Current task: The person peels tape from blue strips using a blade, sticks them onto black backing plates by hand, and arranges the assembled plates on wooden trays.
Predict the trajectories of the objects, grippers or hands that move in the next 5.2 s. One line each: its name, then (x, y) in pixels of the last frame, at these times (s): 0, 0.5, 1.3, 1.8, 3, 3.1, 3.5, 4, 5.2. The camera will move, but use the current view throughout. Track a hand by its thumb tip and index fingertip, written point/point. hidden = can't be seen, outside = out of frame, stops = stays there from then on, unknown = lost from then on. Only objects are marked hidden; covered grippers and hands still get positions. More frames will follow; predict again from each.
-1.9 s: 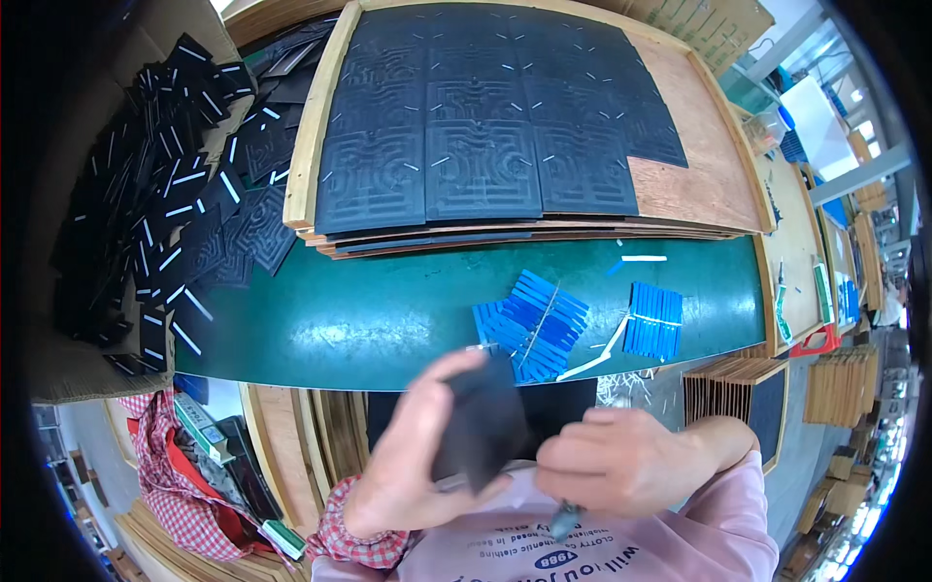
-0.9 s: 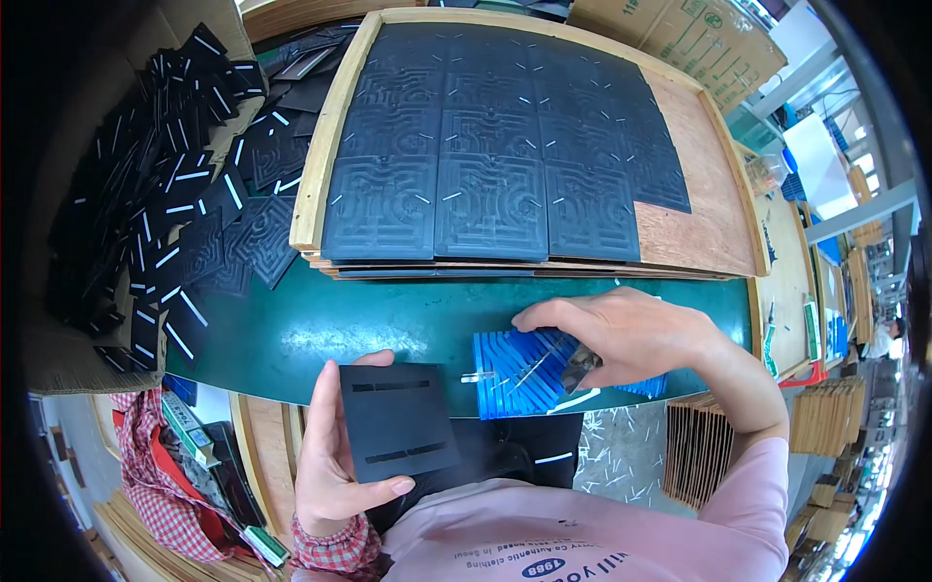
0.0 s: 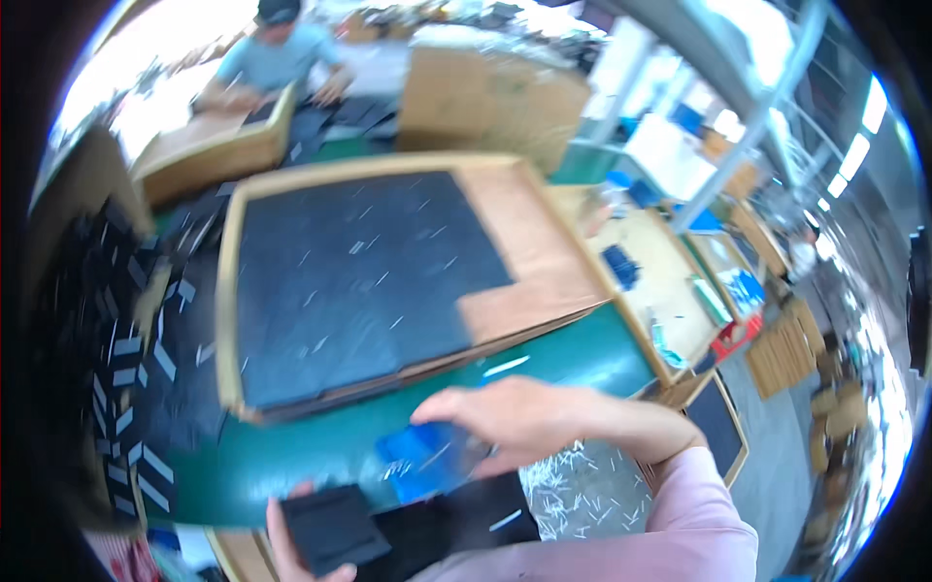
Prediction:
small metal blade: (475, 450) hidden hidden hidden (531, 543) (528, 542) (525, 544) (519, 556) (521, 506)
black square backing plate: (333, 530) hidden hidden hidden (450, 541) (447, 540) (450, 539) (444, 548) (446, 549)
blue solar cell strip set: (425, 455) hidden hidden hidden (463, 543) (461, 540) (454, 540) (447, 550) (444, 551)
left hand: (355, 572)/(271, 490) (373, 532)/(300, 460) (402, 523)/(306, 473) (402, 520)/(297, 488) (471, 564)/(372, 503) (471, 566)/(372, 502) (473, 565)/(386, 499) (471, 580)/(357, 517) outside/(365, 533)
right hand: (485, 470)/(423, 415) (455, 556)/(426, 478) outside/(453, 521) outside/(447, 526) (510, 566)/(485, 490) (511, 562)/(479, 490) (511, 558)/(476, 481) (487, 578)/(506, 468) (491, 535)/(485, 535)

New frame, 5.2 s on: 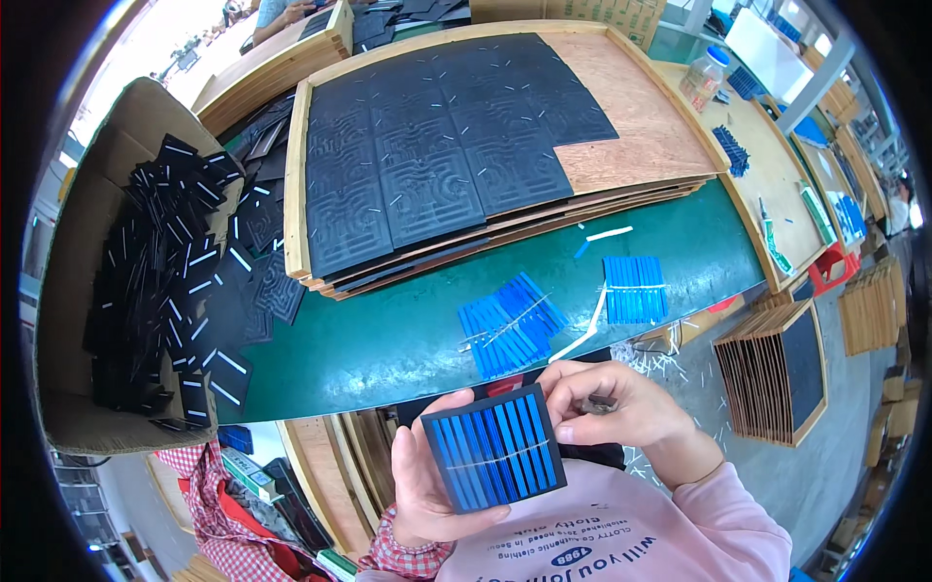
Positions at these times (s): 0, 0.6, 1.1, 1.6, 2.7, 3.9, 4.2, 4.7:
small metal blade: (597, 403) (570, 404) (598, 398) (610, 405) (673, 148) hidden hidden (562, 339)
black square backing plate: (494, 448) (504, 449) (501, 428) (525, 454) (640, 148) (598, 162) stops
blue solar cell strip set: (495, 451) (506, 452) (502, 432) (528, 461) hidden hidden hidden hidden
black square backing plate: hidden hidden hidden hidden (232, 313) hidden hidden (382, 408)
left hand: (516, 502)/(402, 421) (529, 494)/(504, 481) (524, 488)/(480, 452) (485, 470)/(441, 400) (290, 315)/(250, 293) (460, 481)/(371, 380) (476, 475)/(380, 380) (400, 456)/(311, 372)
right hand: (557, 437)/(550, 436) (527, 457)/(533, 380) (542, 422)/(550, 344) (579, 460)/(566, 437) (649, 186)/(627, 132) (470, 449)/(494, 397) (510, 521)/(507, 474) (554, 356)/(534, 302)

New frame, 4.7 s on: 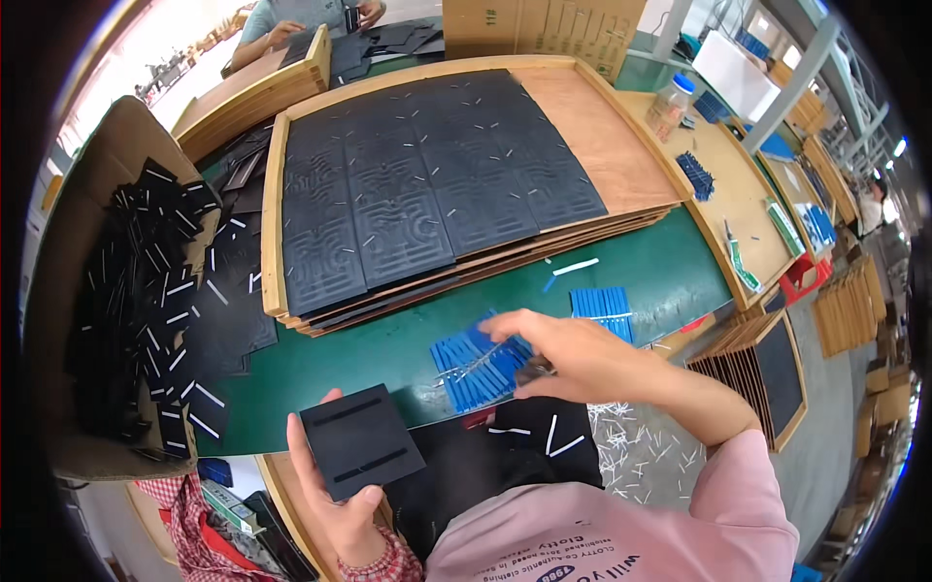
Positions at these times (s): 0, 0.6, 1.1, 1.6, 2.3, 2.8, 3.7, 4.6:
small metal blade: (533, 371) (537, 349) (539, 452) (538, 453) (537, 456) (531, 486) (521, 491) (550, 437)
black square backing plate: (361, 441) (370, 442) (453, 455) (453, 456) (460, 456) (442, 471) (436, 477) (447, 480)
blue solar cell strip set: (484, 361) (484, 361) (466, 457) (471, 455) (469, 455) (452, 476) (445, 480) (452, 484)
left hand: (381, 487)/(291, 406) (392, 488)/(308, 407) (487, 501)/(373, 417) (486, 497)/(380, 416) (490, 498)/(385, 418) (487, 518)/(370, 435) (484, 521)/(364, 445) (482, 534)/(364, 455)
right hand: (526, 387)/(504, 337) (537, 385)/(500, 315) (517, 492)/(495, 413) (514, 488)/(491, 407) (519, 491)/(476, 398) (504, 518)/(487, 417) (495, 524)/(478, 418) (514, 474)/(496, 447)

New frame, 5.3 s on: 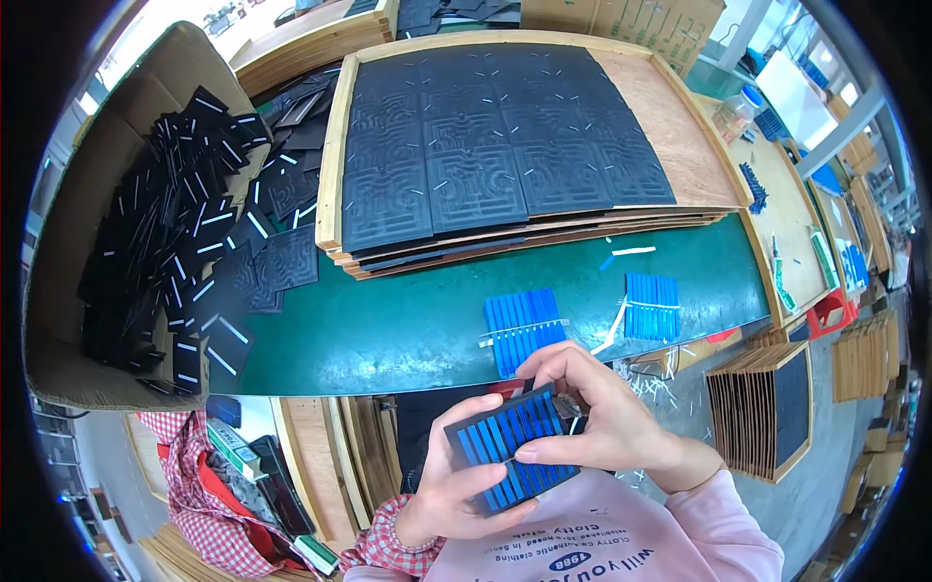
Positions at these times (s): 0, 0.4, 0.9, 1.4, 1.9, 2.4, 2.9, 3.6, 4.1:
small metal blade: (569, 409) (566, 407) (593, 399) (597, 407) (591, 402) (599, 428) hidden hidden (647, 75)
black square backing plate: (513, 448) (500, 446) (504, 437) (505, 418) (505, 418) (563, 479) (565, 483) (686, 174) (627, 72)
blue solar cell strip set: (515, 451) (501, 448) (505, 439) (506, 421) (508, 421) (562, 480) (573, 477) hidden hidden
left hand: (534, 502)/(513, 467) (525, 493)/(502, 464) (527, 479)/(498, 455) (465, 426)/(400, 377) (500, 447)/(512, 438) (527, 506)/(523, 497) (550, 499)/(532, 506) (308, 328)/(292, 257) (301, 305)/(281, 245)
right hand: (524, 455)/(536, 390) (531, 449)/(520, 383) (545, 424)/(549, 355) (552, 423)/(560, 357) (546, 424)/(561, 355) (576, 467)/(575, 454) (592, 446)/(578, 425) (715, 254)/(688, 172) (649, 102)/(627, 66)

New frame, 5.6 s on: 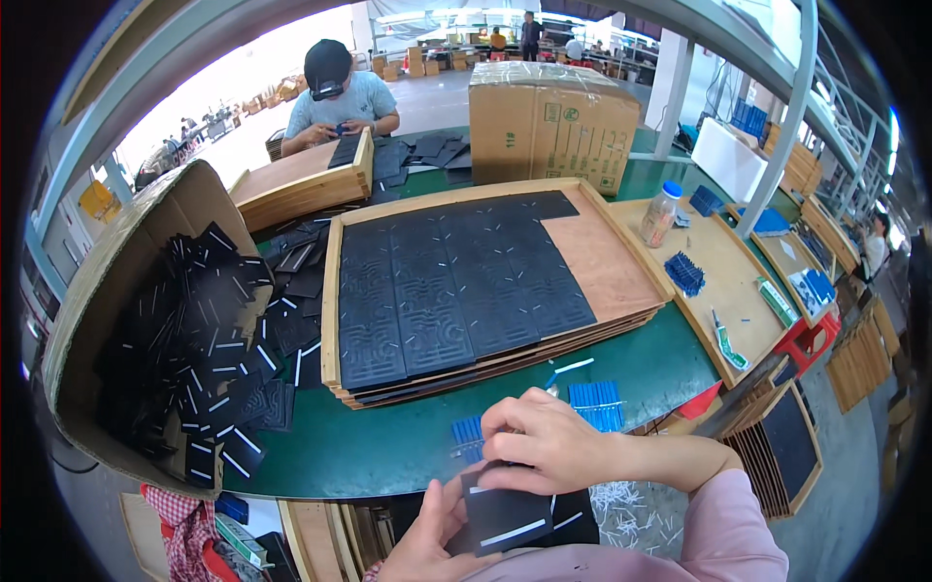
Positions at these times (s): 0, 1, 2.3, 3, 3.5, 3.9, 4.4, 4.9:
small metal blade: hidden (512, 439) (522, 495) (511, 514) (501, 510) (540, 481) (510, 476) (543, 487)
black square backing plate: (507, 508) (385, 478) (461, 497) (451, 506) (450, 512) (462, 516) (484, 519) (476, 520)
blue solar cell strip set: (472, 438) (485, 439) (466, 494) (454, 507) (454, 513) (461, 518) (484, 520) (475, 520)
left hand: (496, 557)/(432, 470) (396, 516)/(325, 452) (474, 547)/(421, 464) (478, 558)/(397, 475) (471, 561)/(390, 480) (472, 564)/(400, 487) (494, 565)/(484, 543) (489, 564)/(473, 538)
right hand: (491, 487)/(497, 462) (506, 461)/(495, 406) (514, 526)/(486, 442) (495, 541)/(478, 465) (494, 541)/(473, 465) (514, 514)/(506, 508) (490, 515)/(492, 468) (507, 511)/(506, 458)

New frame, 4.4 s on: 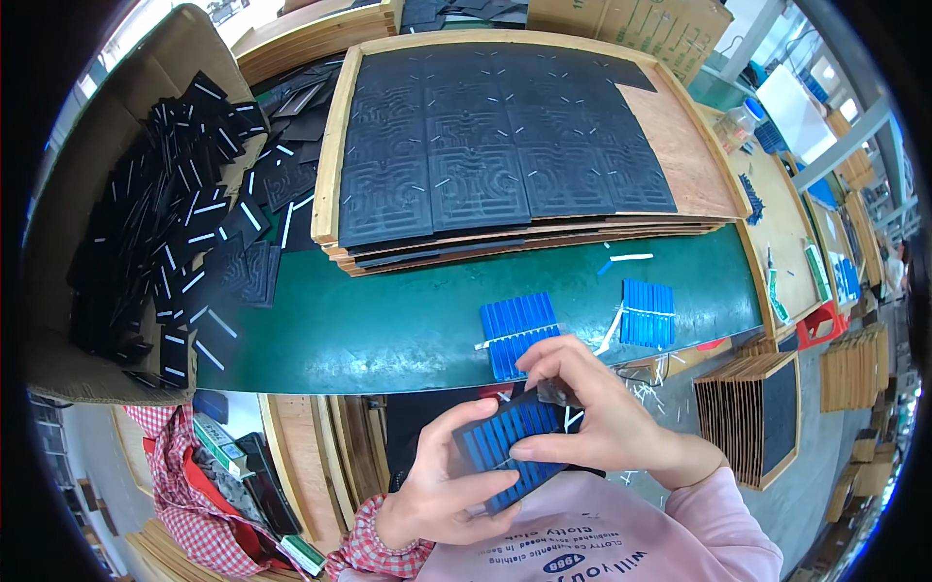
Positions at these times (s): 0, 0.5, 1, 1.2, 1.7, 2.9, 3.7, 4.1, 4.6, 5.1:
small metal blade: (555, 394) (592, 414) (585, 402) (604, 413) hidden hidden hidden (571, 421) (574, 429) (576, 435)
black square backing plate: (511, 447) (499, 445) (512, 430) (524, 465) (668, 250) (637, 93) stops
blue solar cell strip set: (513, 450) (501, 448) (511, 434) (523, 469) hidden hidden hidden hidden hidden hidden
black square backing plate: (223, 266) (223, 266) (223, 266) (223, 266) (226, 267) hidden (407, 377) (506, 424) (512, 441) (390, 382)
left hand: (513, 504)/(509, 480) (507, 503)/(496, 474) (476, 445)/(415, 374) (495, 471)/(485, 413) (250, 270)/(199, 263) unknown
right hand: (522, 446)/(531, 380) (543, 440)/(549, 368) (543, 422)/(558, 359) (571, 456)/(560, 424) (702, 316)/(661, 221) (578, 204)/(581, 184) (536, 484)/(524, 452) (542, 422)/(531, 397) (532, 400)/(537, 350) (571, 431)/(569, 410)

